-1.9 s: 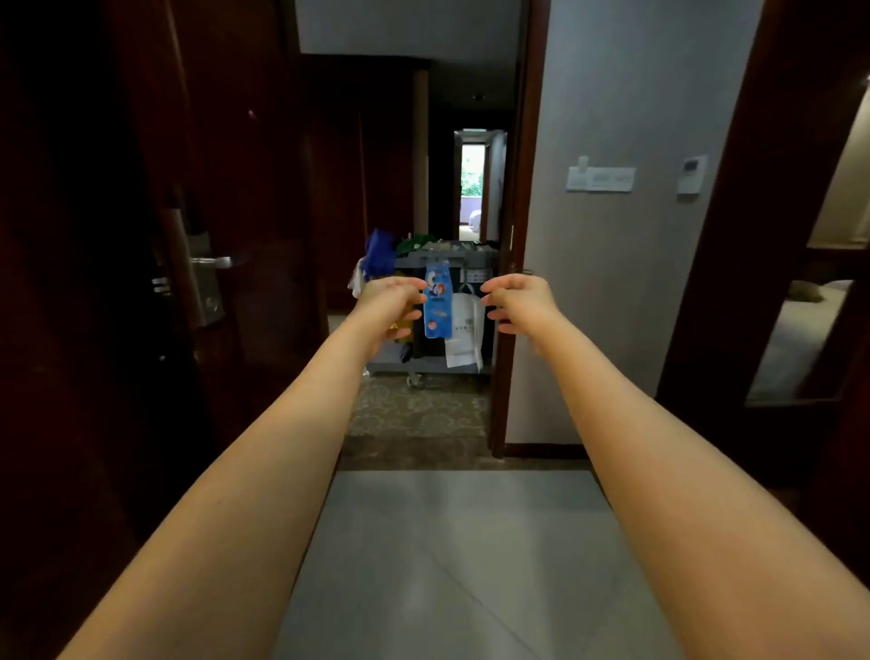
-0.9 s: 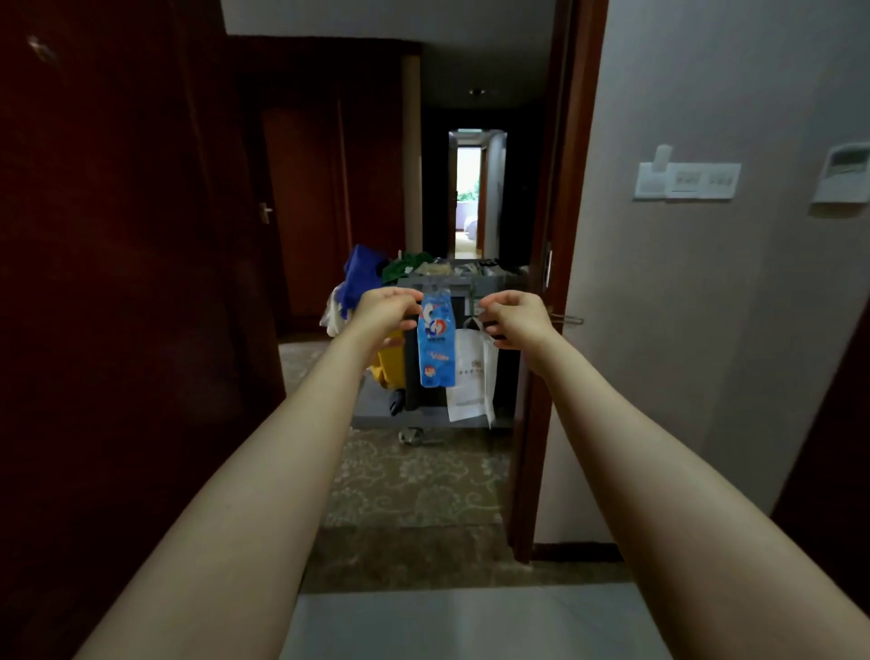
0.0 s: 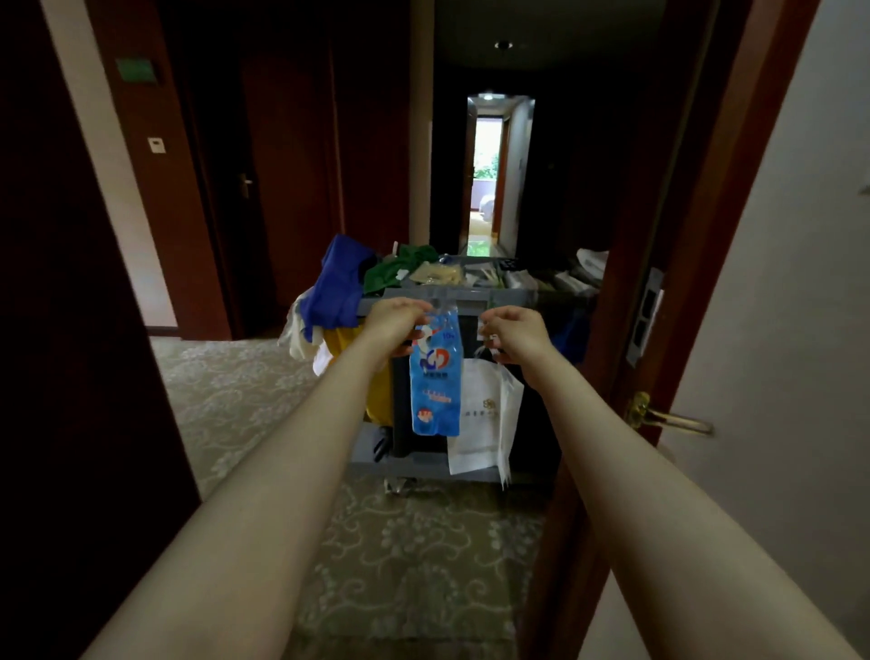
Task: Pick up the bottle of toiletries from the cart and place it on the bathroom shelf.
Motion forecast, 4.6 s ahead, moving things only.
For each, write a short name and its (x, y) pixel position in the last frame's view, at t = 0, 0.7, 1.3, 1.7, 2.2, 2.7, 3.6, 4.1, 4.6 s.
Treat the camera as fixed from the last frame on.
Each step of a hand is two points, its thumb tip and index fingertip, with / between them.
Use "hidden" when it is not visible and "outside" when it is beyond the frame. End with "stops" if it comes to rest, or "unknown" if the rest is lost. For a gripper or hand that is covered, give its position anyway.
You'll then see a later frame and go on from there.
left hand: (423, 312)/(436, 305) (422, 264)/(429, 262) (456, 247)/(461, 245) (487, 236)/(490, 238) (508, 234)/(512, 233) (511, 248)/(513, 249) (514, 265)/(517, 264) stops
right hand: (488, 318)/(479, 320) (453, 270)/(448, 270) (484, 254)/(477, 254) (513, 246)/(507, 245) (531, 244)/(527, 245) (536, 256)/(531, 256) (529, 266)/(529, 264) stops

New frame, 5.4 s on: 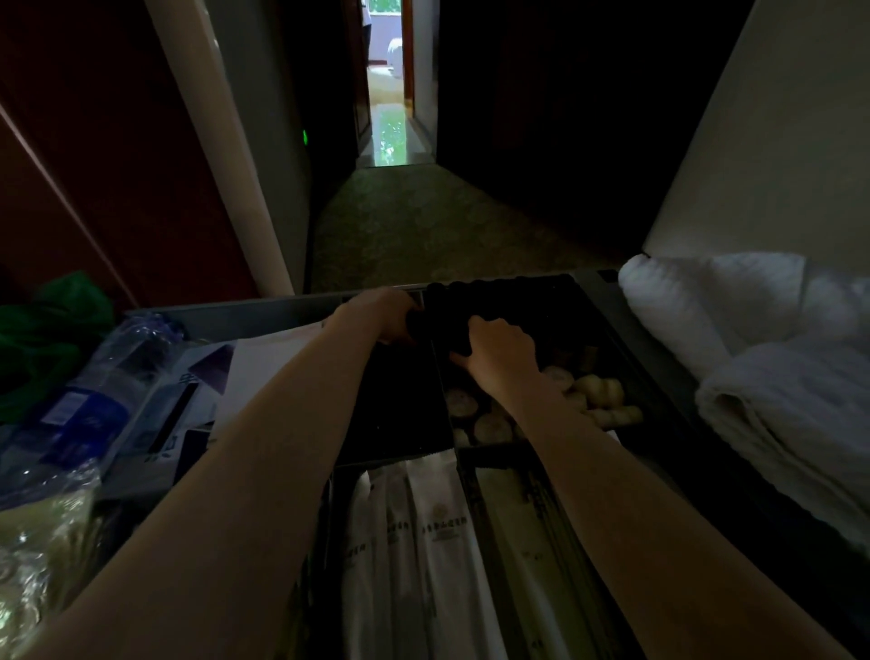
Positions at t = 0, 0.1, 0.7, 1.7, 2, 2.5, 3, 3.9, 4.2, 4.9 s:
pair of small black-capped toiletry bottles: hidden hidden (392, 284) (455, 478) outside outside hidden hidden hidden hidden
pair of small black-capped toiletry bottles: hidden hidden (480, 318) (618, 532) outside hidden hidden hidden hidden hidden
left hand: (418, 340)/(413, 332) (414, 333)/(404, 324) (420, 294)/(375, 286) (516, 493)/(463, 455) outside unknown
right hand: (447, 351)/(471, 333) (447, 349)/(470, 334) (455, 299)/(484, 301) (558, 477)/(598, 515) outside unknown

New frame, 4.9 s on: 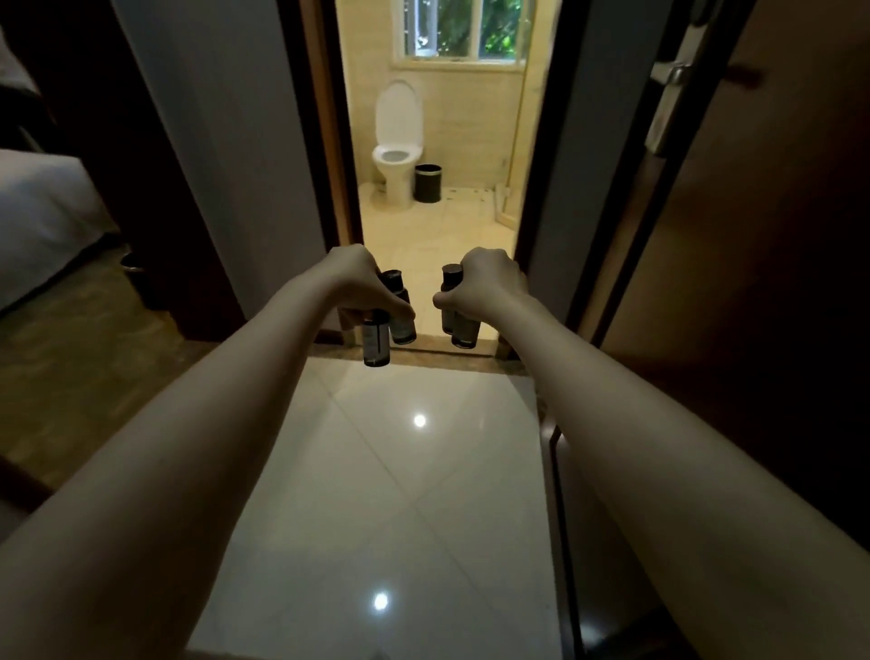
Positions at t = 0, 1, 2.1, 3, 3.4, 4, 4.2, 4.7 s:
pair of small black-capped toiletry bottles: (387, 321) (418, 152) (438, 107) (497, 92) (522, 81) (583, 88) (594, 95) (612, 109)
pair of small black-capped toiletry bottles: (458, 309) (459, 143) (460, 93) (511, 78) (530, 67) (590, 68) (603, 74) (618, 89)
left hand: (416, 309)/(385, 301) (434, 138)/(418, 132) (446, 96)/(437, 93) (504, 83)/(497, 81) (529, 73)/(523, 68) (588, 80)/(585, 77) (600, 89)/(595, 84) (617, 102)/(611, 98)
right hand: (433, 295)/(457, 283) (451, 147)/(466, 143) (460, 99)/(470, 100) (515, 89)/(523, 87) (537, 78)/(544, 77) (598, 80)/(605, 79) (610, 88)/(617, 87) (624, 104)/(630, 104)

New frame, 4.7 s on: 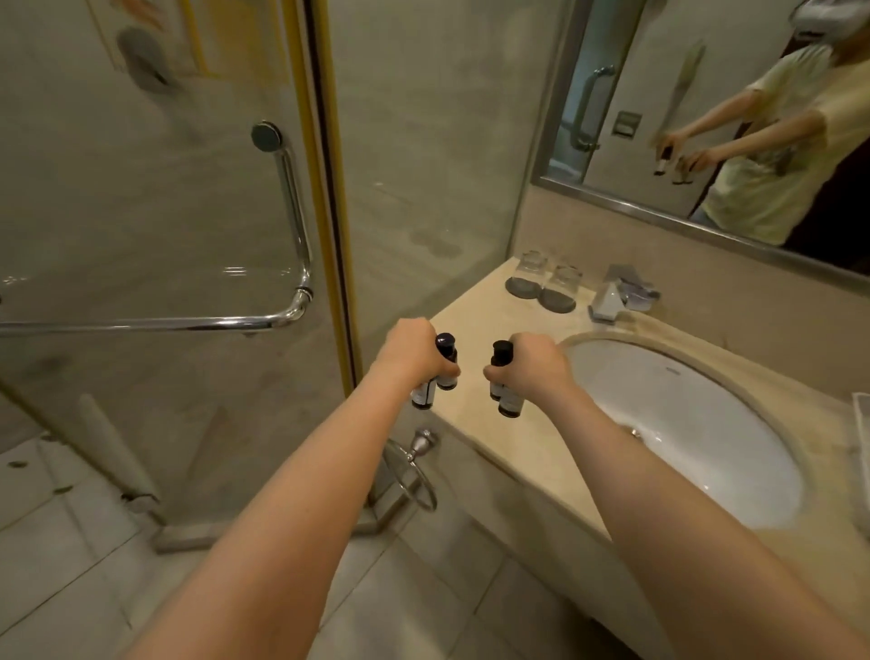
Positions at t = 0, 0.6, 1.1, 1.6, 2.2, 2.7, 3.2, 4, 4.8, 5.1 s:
pair of small black-capped toiletry bottles: (435, 374) (448, 348) (453, 349) (456, 351) (449, 356) stops
pair of small black-capped toiletry bottles: (506, 381) (486, 360) (484, 365) (484, 367) (484, 365) stops
glass shower door with chrome handle: (156, 265) (156, 265) (156, 265) (156, 265) (156, 265) (156, 265) (156, 265) (157, 249) (143, 280) (111, 305)
left hand: (460, 368)/(431, 360) (458, 346)/(443, 342) (460, 351)/(447, 348) (459, 354)/(447, 350) (453, 361)/(444, 337) (454, 343)/(434, 309) (331, 265)/(338, 270) (244, 331)/(253, 317) (208, 390)/(222, 373) (239, 434)/(206, 395)
right hand: (490, 367)/(511, 363) (475, 345)/(488, 336) (472, 353)/(483, 344) (479, 369)/(488, 348) (486, 372)/(496, 344) (487, 352)/(491, 322) (396, 299)/(390, 280) (269, 329)/(283, 321) (280, 377)/(255, 362) (291, 400)/(257, 403)

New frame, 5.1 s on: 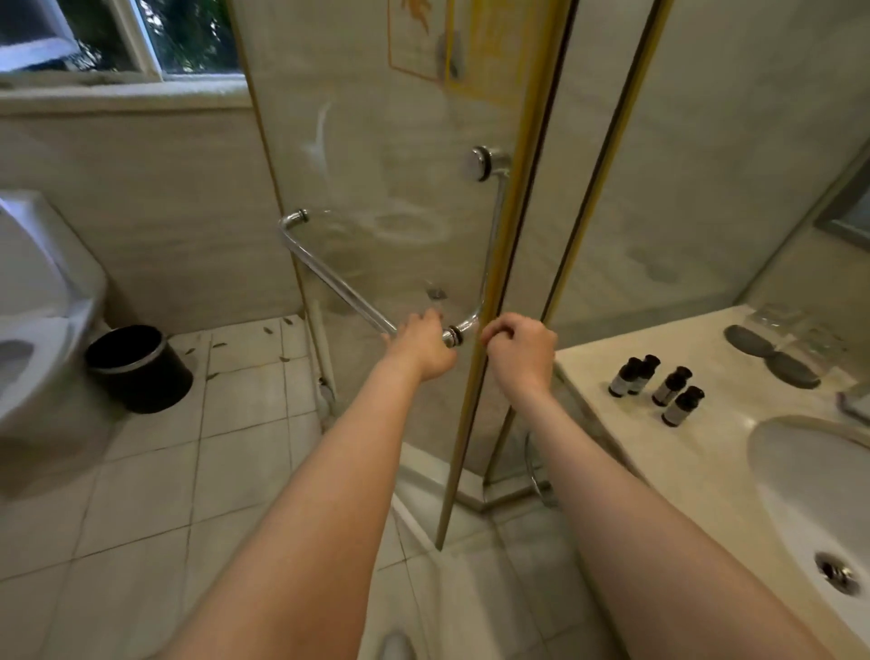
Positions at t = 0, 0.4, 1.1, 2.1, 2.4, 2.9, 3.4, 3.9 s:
glass shower door with chrome handle: (387, 231) (349, 247) (239, 277) (127, 286) (125, 276) (121, 283) (114, 273) (114, 273)
left hand: (451, 352)/(435, 314) (437, 340)/(393, 329) (208, 383)/(184, 383) outside outside (11, 415)/outside (193, 357)/(197, 347) (394, 324)/(397, 315)
right hand: (504, 339)/(477, 332) (448, 310)/(468, 273) (260, 343)/(276, 324) outside outside outside (189, 320)/(204, 305) (417, 310)/(421, 302)

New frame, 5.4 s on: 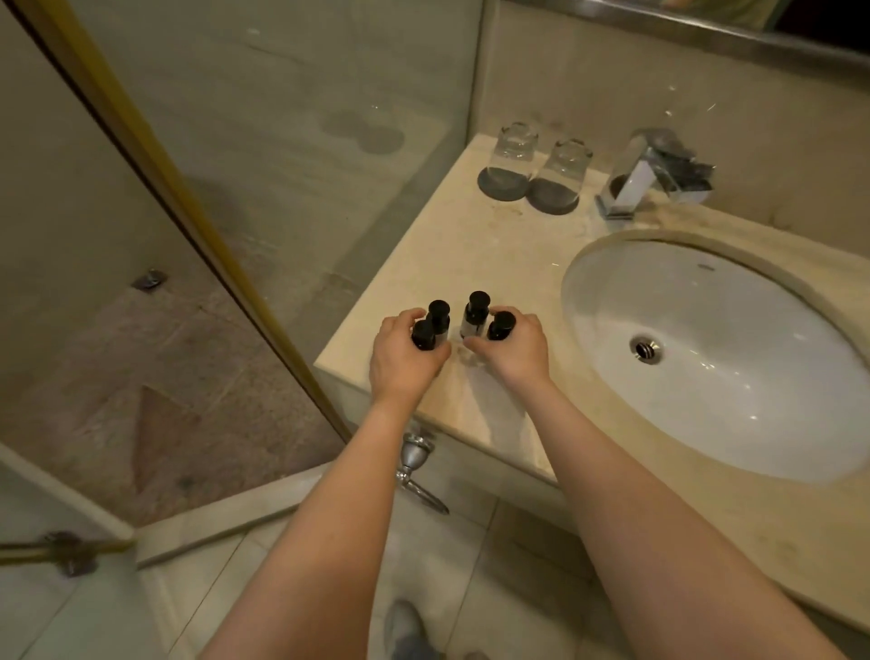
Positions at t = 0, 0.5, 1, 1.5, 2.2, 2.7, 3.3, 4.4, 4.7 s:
pair of small black-capped toiletry bottles: (431, 331) (423, 327) (242, 399) outside outside outside outside outside outside
pair of small black-capped toiletry bottles: (487, 323) (481, 320) (345, 353) outside outside outside outside outside outside
left hand: (446, 339)/(423, 310) (441, 329)/(430, 335) (281, 391)/(274, 397) outside outside outside outside outside outside
right hand: (464, 339)/(484, 315) (458, 326)/(470, 325) (315, 383)/(335, 387) outside outside outside outside outside outside

